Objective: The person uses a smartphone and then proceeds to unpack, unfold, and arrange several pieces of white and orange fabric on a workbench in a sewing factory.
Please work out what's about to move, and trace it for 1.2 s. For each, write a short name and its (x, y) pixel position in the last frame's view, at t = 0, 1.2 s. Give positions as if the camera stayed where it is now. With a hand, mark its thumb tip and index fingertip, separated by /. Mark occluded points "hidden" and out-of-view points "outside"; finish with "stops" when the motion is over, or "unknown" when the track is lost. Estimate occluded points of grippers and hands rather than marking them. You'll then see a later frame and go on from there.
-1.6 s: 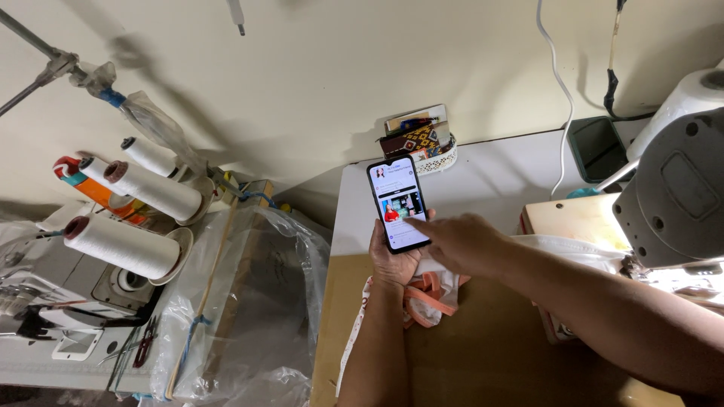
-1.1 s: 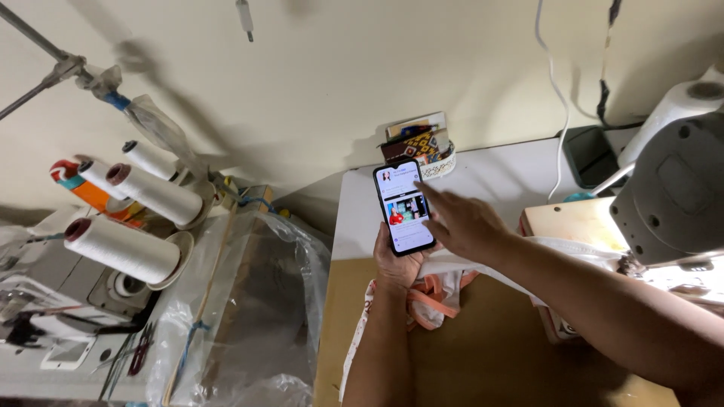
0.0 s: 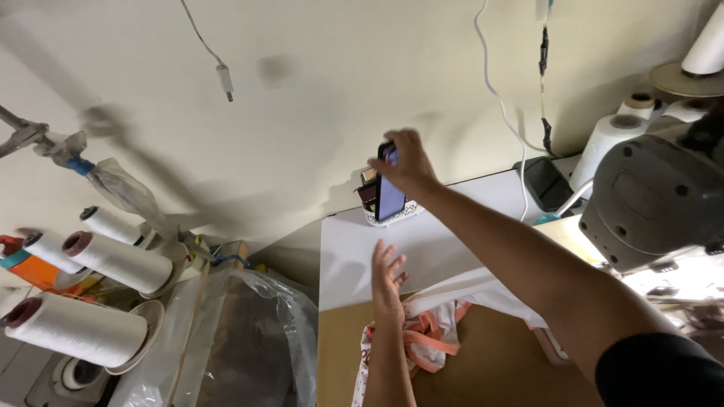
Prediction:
left hand: (383, 257)/(379, 241) (402, 261)/(403, 245)
right hand: (372, 164)/(386, 137) (365, 170)/(381, 158)

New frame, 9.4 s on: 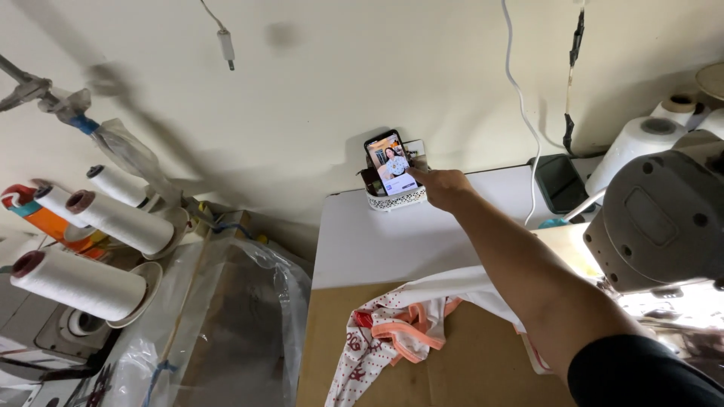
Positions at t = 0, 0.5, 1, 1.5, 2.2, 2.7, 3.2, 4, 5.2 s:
right hand: (434, 187)/(413, 173) (422, 183)/(403, 169) outside outside outside outside outside outside (647, 383)/(652, 346)

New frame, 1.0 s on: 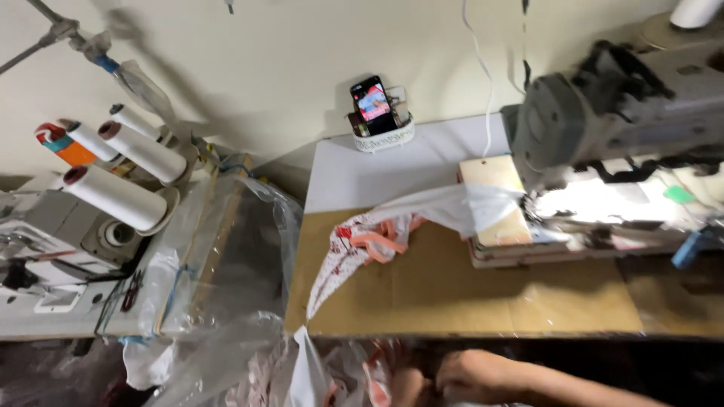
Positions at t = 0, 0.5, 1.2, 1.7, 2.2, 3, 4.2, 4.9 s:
white printed garment with orange trim: hidden (408, 397) (470, 377) (492, 362) (506, 342) (503, 354) (525, 316) (524, 316)
right hand: (455, 389)/(441, 398) outside/(460, 396) (481, 396)/(478, 386) (503, 383)/(493, 343) (549, 294)/(546, 292) (541, 313)/(545, 306) (545, 259)/(552, 232) (556, 253)/(546, 255)

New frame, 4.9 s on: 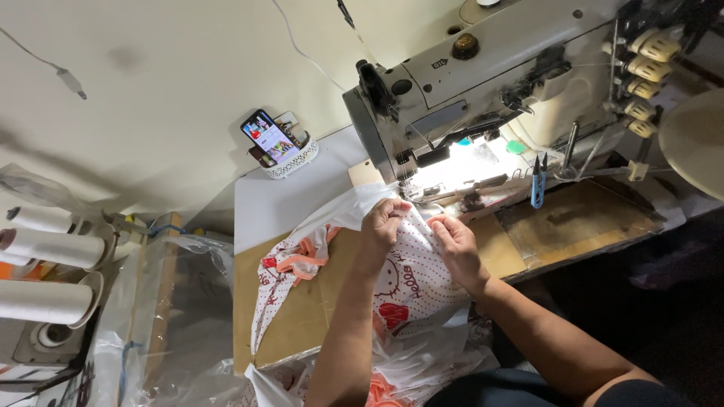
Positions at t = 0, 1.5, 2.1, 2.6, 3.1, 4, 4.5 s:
white printed garment with orange trim: (419, 288) (418, 265) (395, 259) (393, 253) (402, 253) (404, 261) (396, 244)
left hand: (397, 221)/(411, 211) (394, 285)/(394, 267) (343, 239)/(355, 230) (389, 328)/(392, 325) (391, 317)/(405, 291) (386, 341)/(403, 322) (386, 290)/(376, 257)
right hand: (433, 225)/(425, 229) (431, 232)/(443, 245) (430, 235)/(443, 249) (428, 233)/(435, 247) (447, 252)/(450, 242) (441, 256)/(452, 272) (425, 227)/(440, 241)

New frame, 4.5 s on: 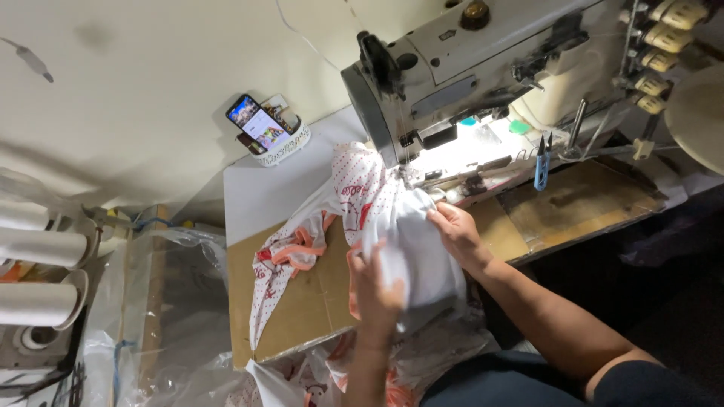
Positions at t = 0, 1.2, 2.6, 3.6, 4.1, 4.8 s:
white printed garment with orange trim: (399, 232) (407, 235) (408, 235) (391, 220) (362, 188) (363, 193)
left hand: (391, 278)/(380, 246) (399, 307)/(412, 275) (391, 283)/(378, 237) (388, 227)/(389, 212) (410, 210)/(415, 195) (378, 372)/(374, 364)
right hand: (429, 213)/(445, 227) (440, 234)/(453, 250) (447, 229)/(442, 225) (430, 219)/(436, 231) (430, 215)/(426, 225) (451, 336)/(444, 328)

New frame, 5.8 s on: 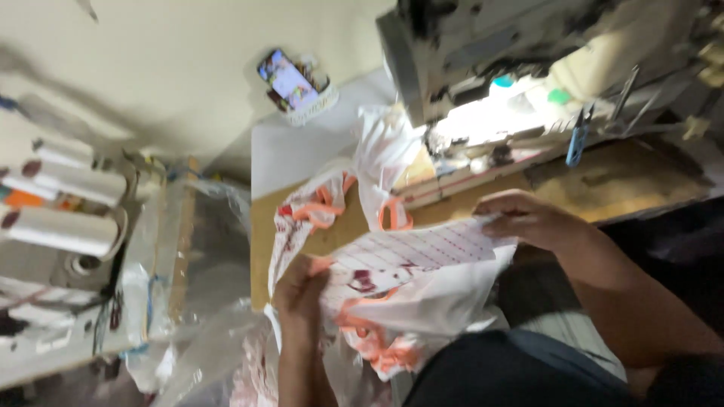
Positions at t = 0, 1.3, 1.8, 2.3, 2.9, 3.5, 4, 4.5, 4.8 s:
white printed garment with orange trim: (413, 277) (425, 254) (423, 251) (426, 247) (427, 250) (400, 236) (428, 220) (409, 208) (408, 196)
left hand: (324, 267)/(321, 278) (348, 264)/(354, 259) (427, 168)/(428, 150) (420, 164)/(436, 155) (436, 169)/(437, 161) (448, 178)/(433, 151) (406, 227)/(408, 207) (359, 180)/(371, 172) (371, 181)/(368, 157)
right hand: (480, 226)/(477, 224) (487, 197)/(488, 179) (441, 181)/(444, 163) (450, 179)/(446, 178) (443, 188)/(443, 198) (450, 168)/(445, 178) (446, 182)/(459, 196) (447, 188)/(456, 202) (445, 182)/(459, 196)

